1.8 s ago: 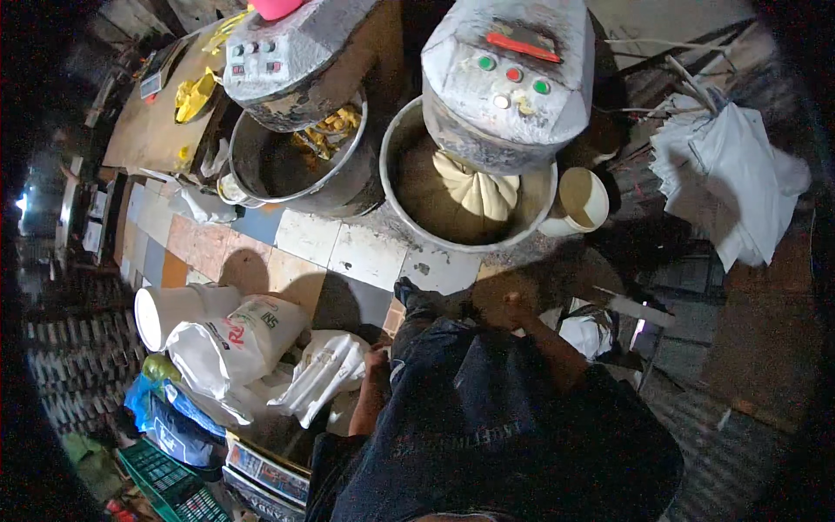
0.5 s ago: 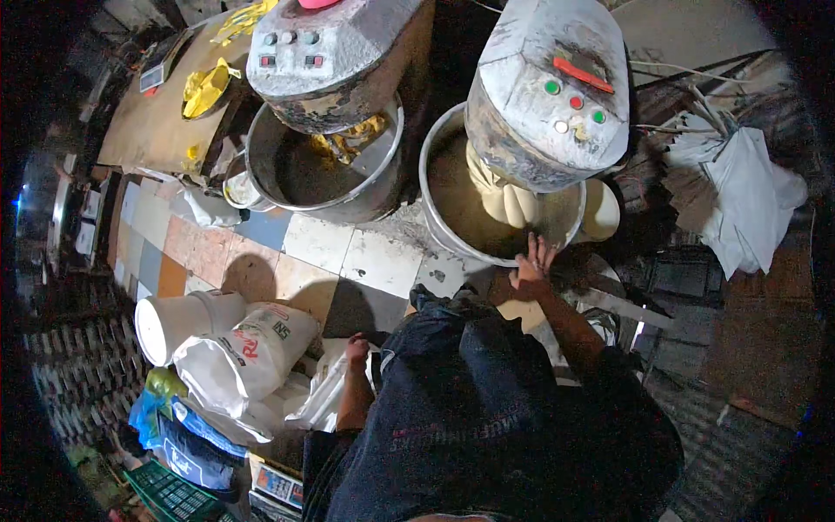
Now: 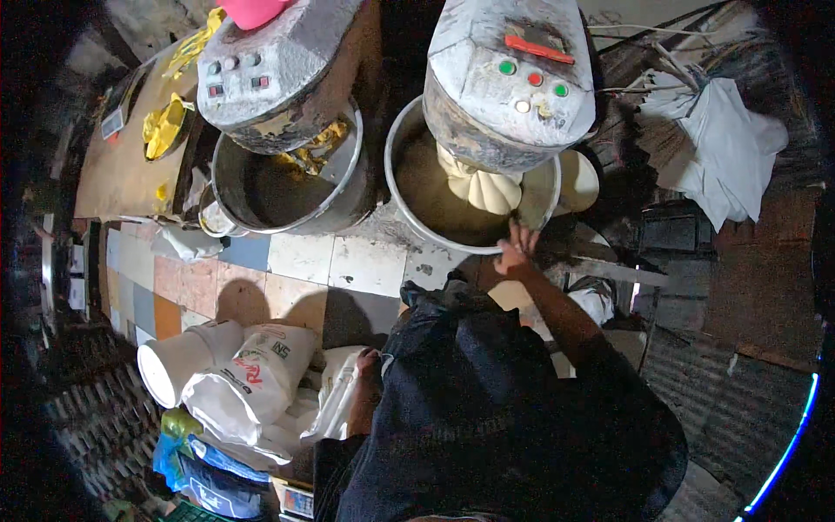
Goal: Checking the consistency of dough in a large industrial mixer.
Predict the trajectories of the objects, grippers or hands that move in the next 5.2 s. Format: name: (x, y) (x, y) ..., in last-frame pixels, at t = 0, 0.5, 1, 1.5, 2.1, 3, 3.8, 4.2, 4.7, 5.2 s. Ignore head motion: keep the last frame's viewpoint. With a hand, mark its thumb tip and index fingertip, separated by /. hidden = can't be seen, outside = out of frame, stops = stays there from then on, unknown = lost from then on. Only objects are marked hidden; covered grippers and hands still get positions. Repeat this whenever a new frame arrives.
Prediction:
metal mixer bowl with pale dough: (471, 180) (455, 188) (460, 189) (466, 186) (464, 186) (467, 183) (472, 183) (462, 184) (471, 183) (478, 181)
left hand: (368, 349)/(370, 347) (365, 333)/(367, 329) (383, 354)/(382, 348) (412, 344)/(410, 340) (414, 347)/(410, 344) (417, 356)/(415, 354) (414, 360)/(412, 357) (411, 348)/(409, 343) (408, 359)/(407, 355) (412, 362)/(412, 359)
right hand: (488, 253)/(492, 236) (462, 266)/(461, 247) (504, 236)/(501, 221) (535, 211)/(534, 195) (538, 212)/(537, 199) (518, 247)/(511, 226) (492, 265)/(478, 246) (519, 239)/(516, 230) (504, 251)/(500, 246) (477, 263)/(469, 254)

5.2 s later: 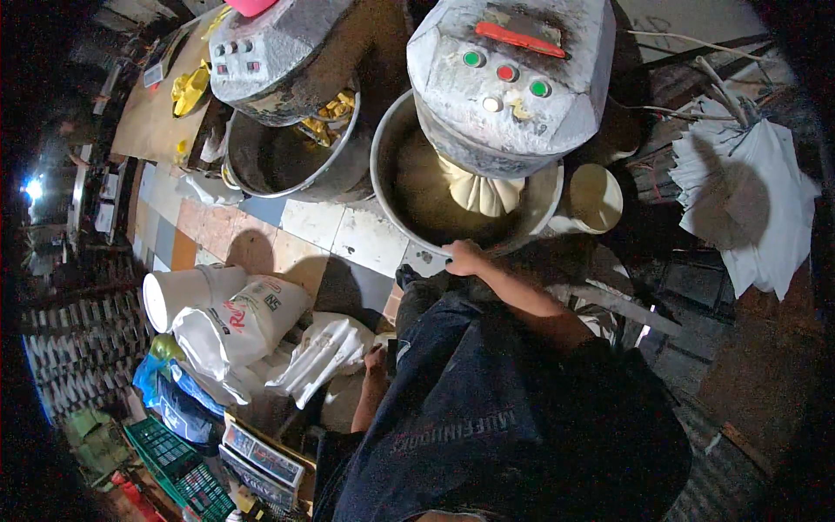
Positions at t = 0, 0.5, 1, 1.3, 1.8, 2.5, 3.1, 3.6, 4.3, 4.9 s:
metal mixer bowl with pale dough: (466, 180) (485, 173) (460, 184) (467, 184) (467, 184) (458, 185) (469, 176) (455, 176) (470, 175) (458, 179)
left hand: (383, 344)/(385, 341) (380, 338)/(383, 334) (376, 340)/(381, 334) (363, 327)/(366, 320) (365, 354)/(363, 348) (352, 337)/(349, 333) (353, 318)/(352, 317) (353, 316)/(350, 313) (357, 332)/(349, 325) (351, 358)/(349, 353)
right hand: (454, 265)/(450, 254) (519, 250)/(517, 229) (538, 250)/(535, 216) (488, 272)/(492, 245) (537, 280)/(550, 267) (456, 262)/(464, 231) (523, 248)/(531, 239) (499, 253)/(498, 250) (474, 259)/(477, 237) (507, 341)/(516, 335)

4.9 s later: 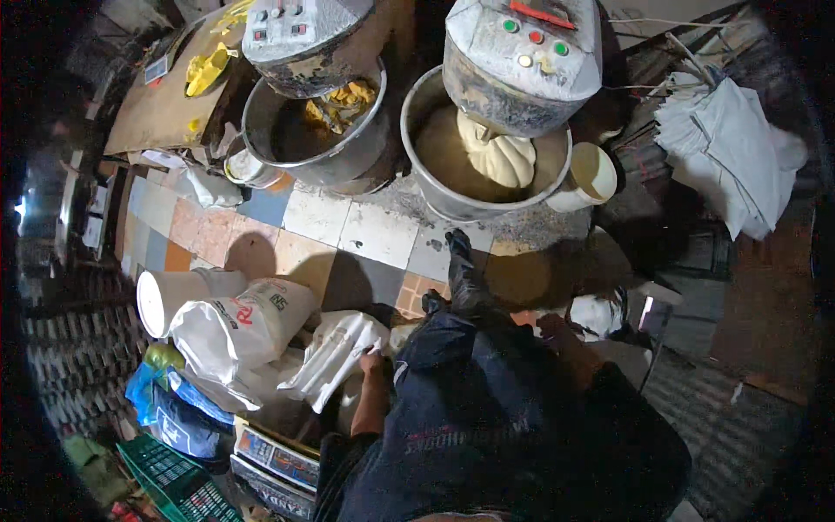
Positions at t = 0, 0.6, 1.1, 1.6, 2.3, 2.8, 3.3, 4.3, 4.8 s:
left hand: (378, 344)/(374, 341) (372, 326)/(370, 318) (383, 343)/(378, 339) (373, 326)/(371, 322) (382, 332)/(377, 327) (385, 327)/(385, 324) (388, 398)/(394, 394) (401, 393)/(403, 389) (425, 418)/(420, 417)
right hand: (535, 316)/(543, 310) (517, 268)/(522, 272) (521, 305)/(523, 307) (510, 286)/(510, 287) (521, 298)/(521, 300) (525, 271)/(526, 272) (499, 165)/(513, 158) (486, 190)/(494, 165) (488, 169)/(490, 157)

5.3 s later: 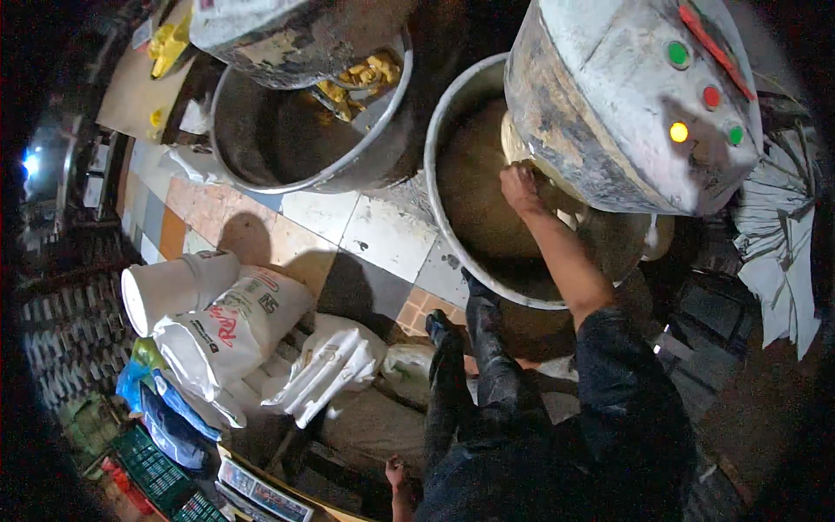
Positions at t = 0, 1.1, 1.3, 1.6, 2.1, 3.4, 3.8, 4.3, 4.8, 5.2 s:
small piece of pale dough: hidden (381, 515) (362, 510) (284, 490) hidden hidden hidden hidden hidden hidden
left hand: (391, 453)/(392, 446) (384, 518)/(374, 496) (364, 511)/(360, 492) (285, 487)/(284, 459) (246, 429)/(209, 418) (349, 402)/(351, 400) (342, 406)/(342, 404) (234, 323)/(221, 313) (275, 311)/(273, 299) (339, 357)/(338, 352)
right hand: (508, 177)/(512, 173) outside (387, 518)/(371, 520) (312, 518)/(281, 505) (238, 417)/(226, 397) (167, 171)/(165, 168) (282, 247)/(287, 240) (225, 266)/(236, 288) (331, 264)/(328, 253) (275, 102)/(284, 96)

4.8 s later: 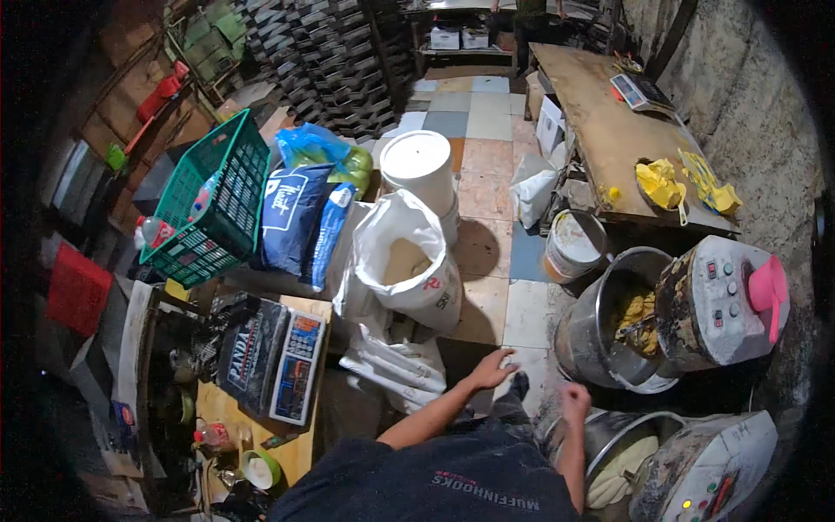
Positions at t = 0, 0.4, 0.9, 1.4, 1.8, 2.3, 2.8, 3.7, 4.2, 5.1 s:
pink plastic dipper: (766, 286) (766, 286) (764, 277) (769, 287) (664, 371) (577, 425) (612, 464) (616, 466) (618, 468) (608, 464)
left hand: (517, 361)/(511, 348) (441, 391)/(439, 386) (467, 355)/(467, 357) (444, 392)/(444, 388) (446, 382)/(449, 380) (448, 382)/(445, 382) (492, 401)/(492, 398) (489, 407)/(489, 404) stops
right hand: (563, 391)/(567, 385) (676, 367)/(678, 370) (778, 286)/(765, 293) (777, 313)/(761, 327) (669, 412)/(643, 427) (575, 467)/(578, 462) (608, 498)/(605, 496) (611, 498)/(607, 499) (609, 501)/(609, 499) (599, 499)/(601, 494)

